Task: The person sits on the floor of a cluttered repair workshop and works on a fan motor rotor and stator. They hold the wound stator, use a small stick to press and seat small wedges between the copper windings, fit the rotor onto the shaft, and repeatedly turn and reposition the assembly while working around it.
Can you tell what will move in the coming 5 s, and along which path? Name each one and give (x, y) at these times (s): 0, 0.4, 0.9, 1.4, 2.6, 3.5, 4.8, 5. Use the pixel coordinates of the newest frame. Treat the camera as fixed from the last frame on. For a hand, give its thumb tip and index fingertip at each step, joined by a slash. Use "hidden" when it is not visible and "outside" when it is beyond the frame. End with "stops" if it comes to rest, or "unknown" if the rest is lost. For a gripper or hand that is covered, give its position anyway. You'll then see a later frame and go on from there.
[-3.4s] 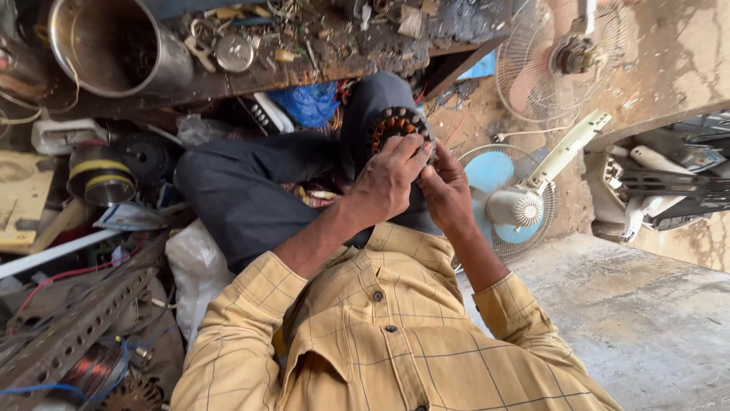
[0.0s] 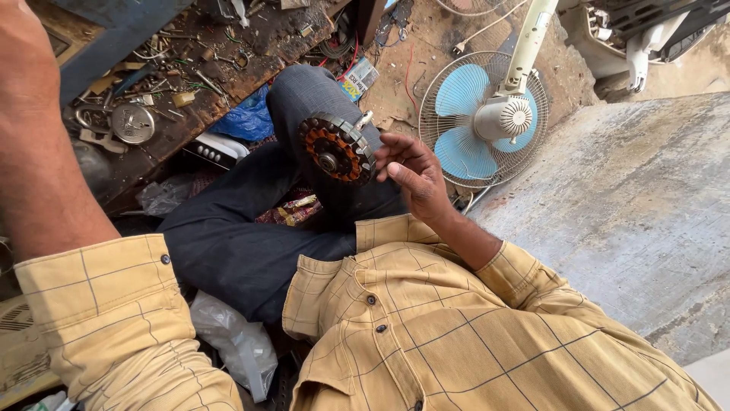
small white insulating wedge: hidden hidden (382, 218) (374, 200) (358, 165) hidden hidden hidden
left hand: (47, 22)/(43, 14) (139, 90)/(123, 70) (375, 223)/(366, 223) (373, 203)/(371, 202) (352, 167)/(349, 164) (343, 146)/(335, 140) (345, 179)/(345, 146) (346, 174)/(352, 140)
right hand: (392, 169)/(386, 139) (409, 183)/(398, 151) (385, 197)/(366, 206) (385, 206)/(381, 197) (380, 177)/(382, 155) (366, 168)/(357, 134) (364, 173)/(361, 133) (369, 166)/(368, 133)

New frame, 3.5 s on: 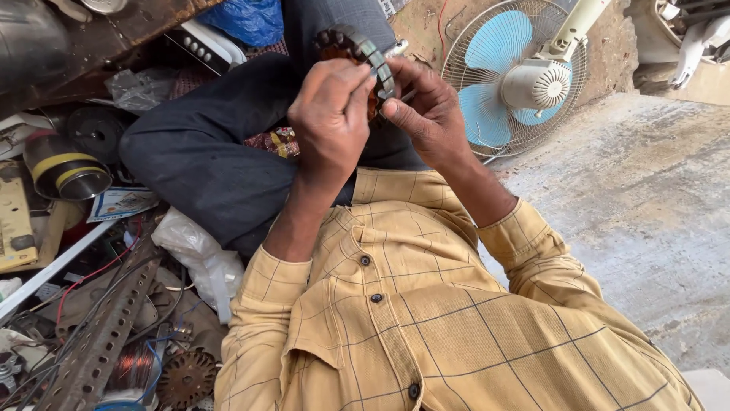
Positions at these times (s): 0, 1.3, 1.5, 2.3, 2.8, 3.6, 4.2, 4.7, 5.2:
small white insulating wedge: hidden hidden hidden hidden (403, 147) (400, 145) (397, 144) (361, 53) hidden
left hand: (369, 77)/(362, 67) (361, 117)/(373, 78) (364, 112)/(381, 72) (408, 145)/(407, 118) (402, 149)/(398, 136) (387, 155)/(385, 152) (396, 155)/(391, 143) (353, 55)/(351, 51) (361, 74)/(358, 67)
right hand: (388, 110)/(386, 66) (383, 115)/(391, 66) (390, 107)/(398, 68) (453, 109)/(424, 76) (407, 158)/(401, 138) (397, 158)/(400, 156) (406, 157)/(409, 149) (376, 73)/(372, 31) (374, 108)/(372, 73)

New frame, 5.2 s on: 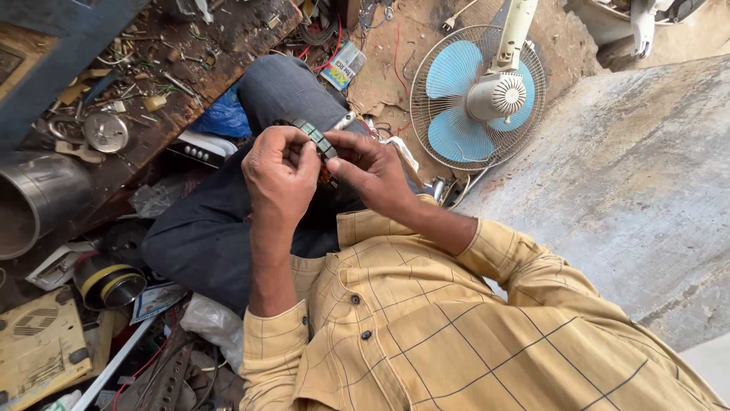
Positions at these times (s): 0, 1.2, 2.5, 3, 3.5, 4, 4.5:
left hand: (311, 143)/(305, 139) (328, 168)/(319, 141) (324, 173)/(313, 141) (227, 125)/(224, 104) unknown
right hand: (333, 166)/(325, 138) (343, 157)/(336, 131) (352, 161)/(339, 125) (357, 153)/(354, 110) (351, 177)/(345, 138) (363, 192)/(362, 183) (370, 186)/(371, 180)

